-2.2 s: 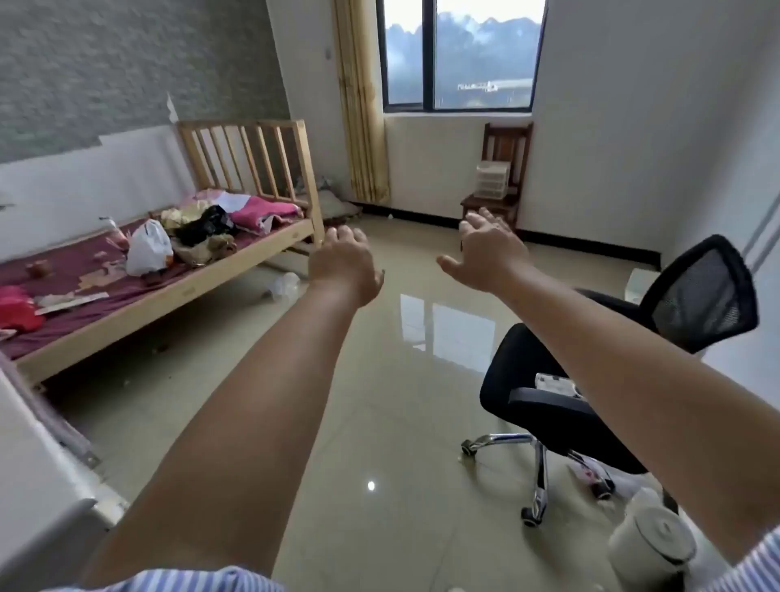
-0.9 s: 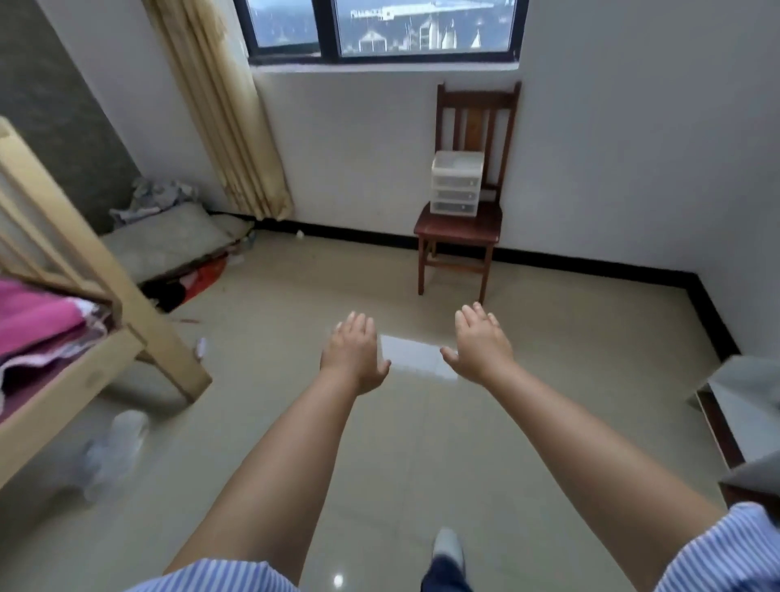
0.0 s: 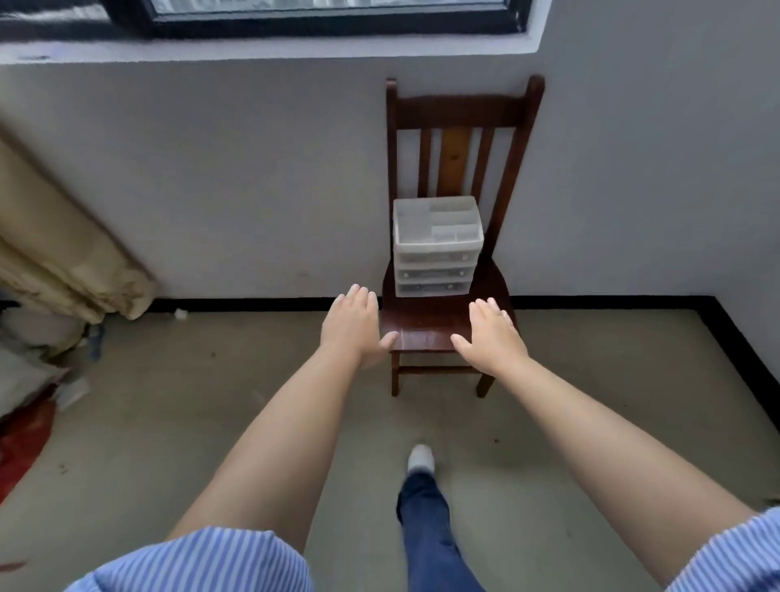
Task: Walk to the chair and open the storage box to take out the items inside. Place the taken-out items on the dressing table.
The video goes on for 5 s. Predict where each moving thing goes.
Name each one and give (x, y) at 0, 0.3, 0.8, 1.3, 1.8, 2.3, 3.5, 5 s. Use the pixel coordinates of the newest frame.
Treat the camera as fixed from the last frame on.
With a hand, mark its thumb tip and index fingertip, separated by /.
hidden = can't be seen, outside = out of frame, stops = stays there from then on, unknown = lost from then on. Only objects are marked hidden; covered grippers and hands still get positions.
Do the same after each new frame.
clear plastic storage box drawer: (434, 276) (434, 276) (431, 269) (445, 253) (446, 257) (439, 242) (439, 242) hidden
yellow hair tie: hidden hidden hidden hidden (431, 262) (436, 266) (362, 266) hidden
gray-white scrunchie: hidden hidden hidden hidden (460, 263) (460, 264) (398, 260) hidden
left hand: (395, 327)/(367, 287) (400, 263)/(382, 246) (400, 254)/(393, 238) (402, 256)/(402, 245) (402, 266)/(407, 251) (426, 276)/(430, 273) (357, 272)/(354, 281) unknown
right hand: (455, 334)/(472, 313) (437, 276)/(451, 266) (431, 265)/(434, 255) (435, 255)/(438, 253) (448, 293)/(448, 288) (460, 275)/(459, 272) (404, 258)/(405, 264) unknown

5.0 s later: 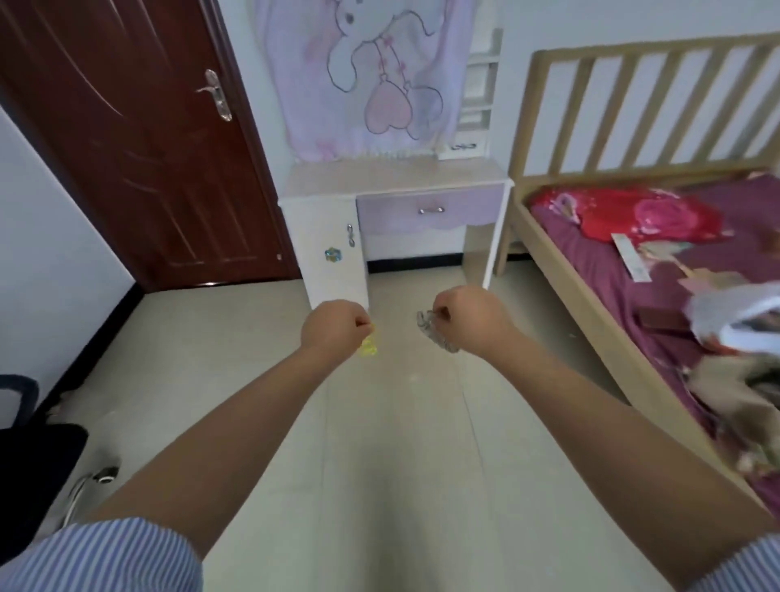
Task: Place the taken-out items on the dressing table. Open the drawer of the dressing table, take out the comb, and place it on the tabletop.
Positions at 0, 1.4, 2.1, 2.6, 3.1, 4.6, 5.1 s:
yellow hair tie: (367, 343) hidden (316, 177) stops
gray-white scrunchie: (435, 328) (336, 154) (343, 169) stops
lilac-fronted dressing table drawer: (430, 210) (430, 210) (430, 210) (431, 211) (436, 219) (432, 243) (432, 243)
teal tail comb: hidden hidden hidden hidden (421, 199) (416, 215) (404, 180)
teal wide-tooth comb: hidden hidden hidden hidden (416, 206) (429, 212) (428, 174)
left hand: (366, 325)/(367, 330) (309, 150)/(306, 155) (350, 187)/(349, 181) (405, 214)/(405, 203) (399, 218)/(402, 212) (415, 228)/(409, 224) (395, 194)/(395, 196)
right hand: (434, 308)/(441, 317) (343, 150)/(340, 154) (380, 182)/(377, 181) (439, 222)/(437, 214) (434, 229)/(436, 226) (439, 217)/(436, 220) (430, 179)/(431, 171)

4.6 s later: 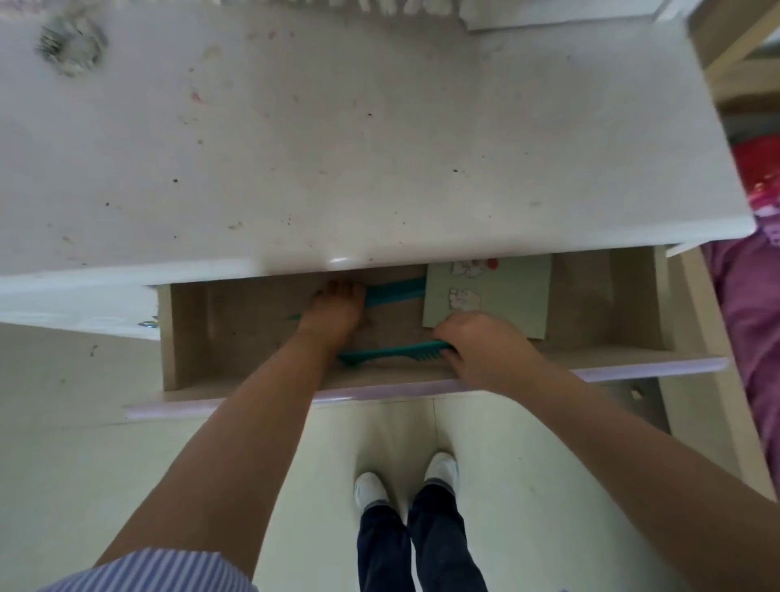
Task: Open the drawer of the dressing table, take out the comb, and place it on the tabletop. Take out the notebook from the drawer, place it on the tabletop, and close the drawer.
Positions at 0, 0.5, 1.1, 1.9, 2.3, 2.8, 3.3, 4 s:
lilac-fronted dressing table drawer: (420, 342) (420, 342) (420, 342) (420, 342) (420, 342) (420, 342) (420, 342) (415, 313)
teal tail comb: (366, 298) (278, 283) (144, 111) (170, 129) stops
teal wide-tooth comb: (402, 352) (399, 287) (289, 146) (288, 127) stops
pale green notebook: (487, 293) (487, 293) (487, 293) (486, 300) (488, 305) (502, 344) (482, 156) (484, 155)
left hand: (363, 311)/(350, 281) (253, 318)/(258, 307) (169, 136)/(162, 130) (415, 320)/(405, 307) (436, 325)/(429, 326) (421, 389)/(402, 400) (438, 239)/(399, 195) (459, 309)/(386, 249)
right hand: (438, 344)/(430, 335) (417, 237)/(423, 229) (280, 49)/(303, 51) (514, 305)/(523, 303) (509, 305)/(526, 305) (543, 353)/(554, 352) (526, 194)/(543, 155) (550, 351)/(558, 248)

